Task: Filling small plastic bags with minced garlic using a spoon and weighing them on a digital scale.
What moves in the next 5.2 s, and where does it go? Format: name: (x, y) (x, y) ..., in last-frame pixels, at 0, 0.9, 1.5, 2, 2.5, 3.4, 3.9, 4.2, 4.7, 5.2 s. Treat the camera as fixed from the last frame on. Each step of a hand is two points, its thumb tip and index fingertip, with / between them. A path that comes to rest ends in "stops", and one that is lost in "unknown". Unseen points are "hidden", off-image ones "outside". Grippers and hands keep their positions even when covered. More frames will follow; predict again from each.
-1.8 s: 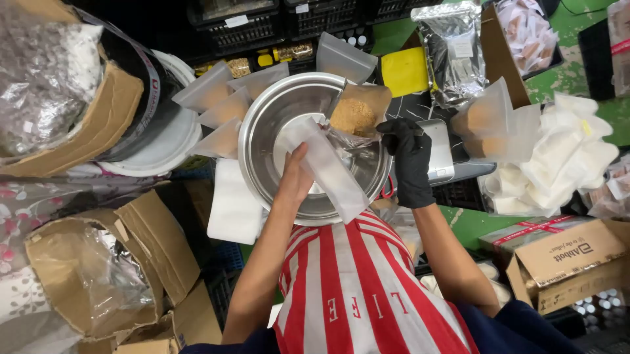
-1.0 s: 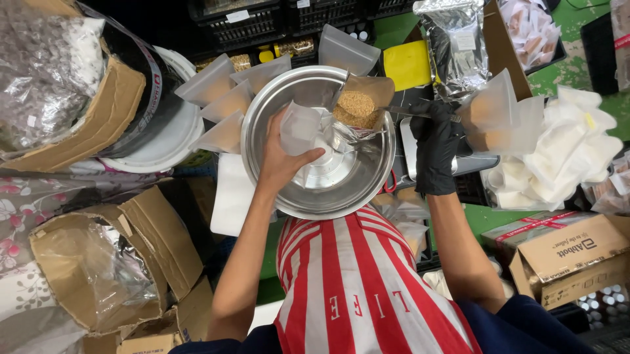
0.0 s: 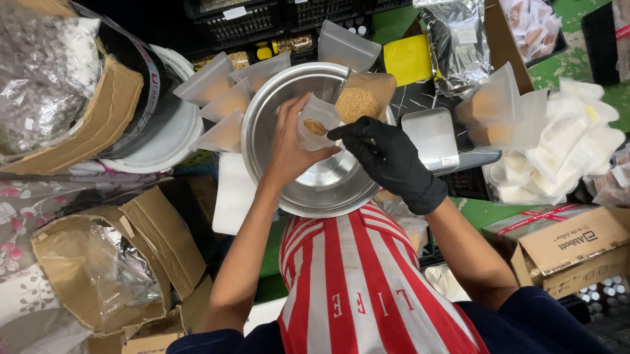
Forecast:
small translucent plastic pouch: (318, 124) (323, 133) (313, 128) (313, 119) (323, 119) (318, 135) (315, 125) (324, 124) (320, 135) (328, 142)
metal spoon: (345, 136) (393, 114) (408, 106) (426, 99) (352, 133) (402, 108) (421, 101) (393, 115) (412, 103) (397, 109)
left hand: (341, 154)/(310, 95) (343, 151)/(313, 108) (333, 148)/(302, 107) (331, 144)/(304, 92) (345, 143)/(316, 90) (337, 150)/(306, 114) (332, 146)/(305, 100) (340, 146)/(314, 95) (339, 153)/(314, 113) (346, 163)/(319, 123)
right hand: (339, 137)/(336, 128) (413, 100)/(398, 100) (439, 98)/(425, 95) (470, 93)/(460, 95) (369, 139)/(360, 134) (430, 96)/(414, 97) (464, 93)/(450, 93) (431, 95)/(420, 115) (429, 88)/(424, 86) (421, 92)/(410, 96)

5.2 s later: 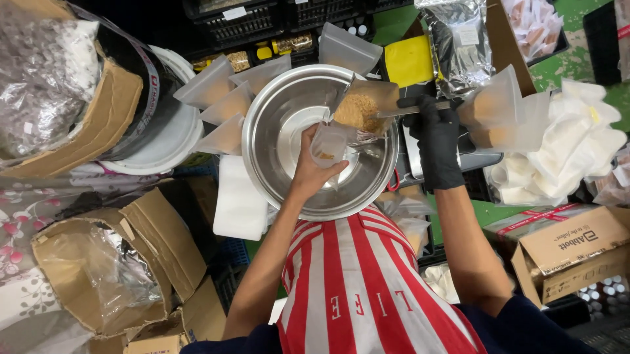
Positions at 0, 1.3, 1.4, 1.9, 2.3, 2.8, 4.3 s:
small translucent plastic pouch: (330, 146) (326, 131) (331, 131) (326, 140) (332, 147) (320, 138) (331, 142)
metal spoon: (400, 112) (405, 114) (383, 128) (421, 111) (395, 118) (415, 110) (387, 118)
left hand: (348, 166)/(321, 126) (342, 157)/(319, 102) (346, 158)/(323, 103) (345, 157)/(321, 118) (351, 159)/(325, 123) (334, 155)/(311, 113) (346, 158)/(325, 122)
right hand: (424, 95)/(413, 99) (448, 91)/(429, 101) (401, 112)/(392, 119) (444, 100)/(428, 103) (408, 107)/(395, 110) (449, 100)/(432, 99) (403, 101)/(388, 107)

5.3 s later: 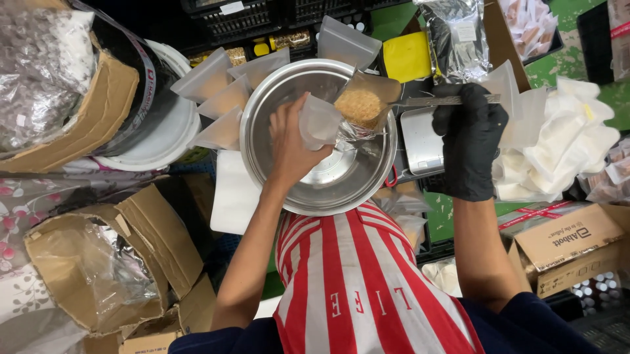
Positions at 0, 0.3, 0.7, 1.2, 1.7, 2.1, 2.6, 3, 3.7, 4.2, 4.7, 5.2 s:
small translucent plastic pouch: (319, 123) (322, 122) (325, 134) (329, 135) (316, 123) (322, 118) (319, 122) (329, 136) (319, 130) (321, 125) (315, 132) (306, 142)
metal spoon: (418, 102) (345, 133) (410, 99) (398, 110) (412, 103) (414, 100) (383, 114) (376, 113) (406, 105) (415, 110) (393, 129) (459, 136)
left hand: (331, 147)/(306, 95) (337, 147)/(311, 94) (336, 154)/(320, 112) (340, 157)/(323, 115) (328, 145)/(306, 94) (332, 144)/(307, 91) (335, 144)/(309, 97) (344, 157)/(324, 114) (331, 150)/(308, 103) (333, 149)/(309, 99) (330, 151)/(302, 106) (321, 155)/(298, 120)
right hand: (466, 88)/(445, 90) (359, 136)/(358, 135) (430, 95)/(422, 99) (423, 94)/(416, 104) (455, 92)/(439, 96) (460, 86)/(445, 89) (437, 118)/(405, 124) (381, 99)/(375, 99) (440, 95)/(425, 94) (466, 102)/(450, 102) (430, 147)/(414, 143) (417, 143)/(412, 129)

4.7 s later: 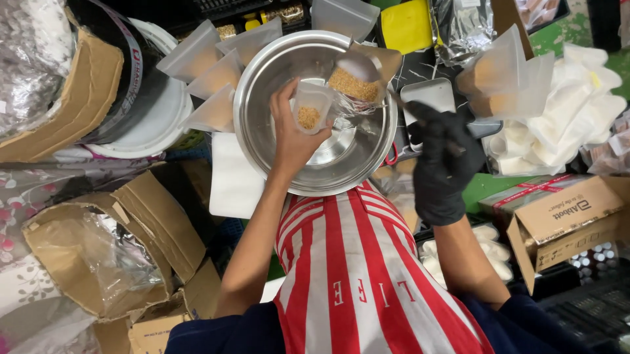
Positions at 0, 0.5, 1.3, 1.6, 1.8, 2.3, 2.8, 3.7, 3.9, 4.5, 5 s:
small translucent plastic pouch: (312, 108) (304, 120) (462, 116) (464, 101) (468, 100) (468, 100) (468, 100) (468, 100) (468, 100) (460, 101) (357, 135)
metal spoon: (396, 98) (464, 104) (552, 112) (561, 128) (563, 117) (558, 105) (549, 92) (555, 89) (571, 95) (572, 106) (483, 66)
left hand: (329, 128)/(297, 80) (320, 134)/(294, 97) (466, 134)/(471, 89) (468, 136)/(457, 66) (462, 128)/(449, 78) (444, 142)/(455, 134) (597, 288)/(610, 298) (434, 120)/(440, 85) (453, 139)/(452, 68) (462, 123)/(463, 75) (378, 148)/(343, 107)
right hand: (435, 115)/(418, 113) (420, 113)/(416, 98) (617, 159)/(586, 137) (618, 171)/(594, 151) (619, 155)/(598, 139) (618, 138)/(597, 124) (615, 122)/(592, 108) (618, 118)/(596, 106) outside/(613, 116) outside/(611, 127) (545, 73)/(510, 70)

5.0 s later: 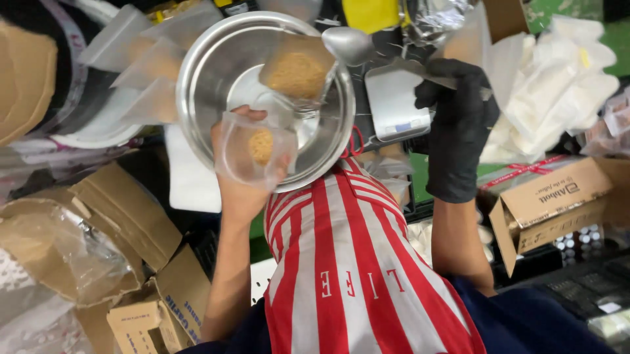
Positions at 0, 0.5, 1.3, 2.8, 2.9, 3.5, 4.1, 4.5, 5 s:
small translucent plastic pouch: (256, 149) (252, 109) (256, 103) (249, 106) (249, 104) (264, 100) (273, 134) (370, 129) (429, 92)
metal spoon: (406, 67) (305, 75) (344, 90) (343, 78) (345, 77) (268, 130) (335, 121) (488, 97) (561, 122)
left hand: (287, 161)/(249, 116) (273, 125)/(241, 83) (271, 126)/(236, 74) (273, 124)/(236, 82) (273, 123)/(234, 79) (280, 118)/(241, 71) (294, 153)/(263, 104) (387, 154)/(376, 92) (424, 137)/(417, 67)
right hand: (467, 78)/(436, 71) (325, 60)/(306, 60) (406, 100)/(381, 89) (394, 79)/(373, 75) (400, 78)/(374, 75) (288, 156)/(270, 141) (379, 103)/(361, 108) (567, 147)/(540, 133) outside/(615, 160)

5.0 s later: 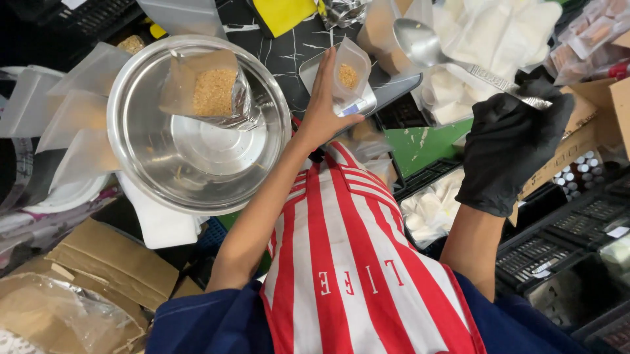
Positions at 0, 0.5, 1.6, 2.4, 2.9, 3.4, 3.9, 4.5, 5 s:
small translucent plastic pouch: (349, 72) (351, 70) (313, 140) (186, 147) (165, 150) (295, 109) (348, 69) stops
metal spoon: (471, 70) (456, 51) (326, 150) (237, 133) (223, 92) (378, 54) (459, 68) (439, 58) (467, 77)
left hand: (364, 117)/(331, 51) (306, 130)/(294, 108) (335, 155)/(313, 99) (225, 157)/(156, 115) (208, 162)/(144, 119) (331, 136)/(292, 64) (365, 111)/(320, 48) (295, 136)/(289, 120) (375, 100)/(333, 31)
right hand: (565, 102)/(531, 95) (559, 79)/(498, 57) (344, 138)/(337, 155) (277, 106)/(262, 121) (260, 86)/(250, 94) (476, 76)/(436, 69) (559, 94)/(522, 86) (542, 65)/(513, 60) (569, 99)/(540, 91)

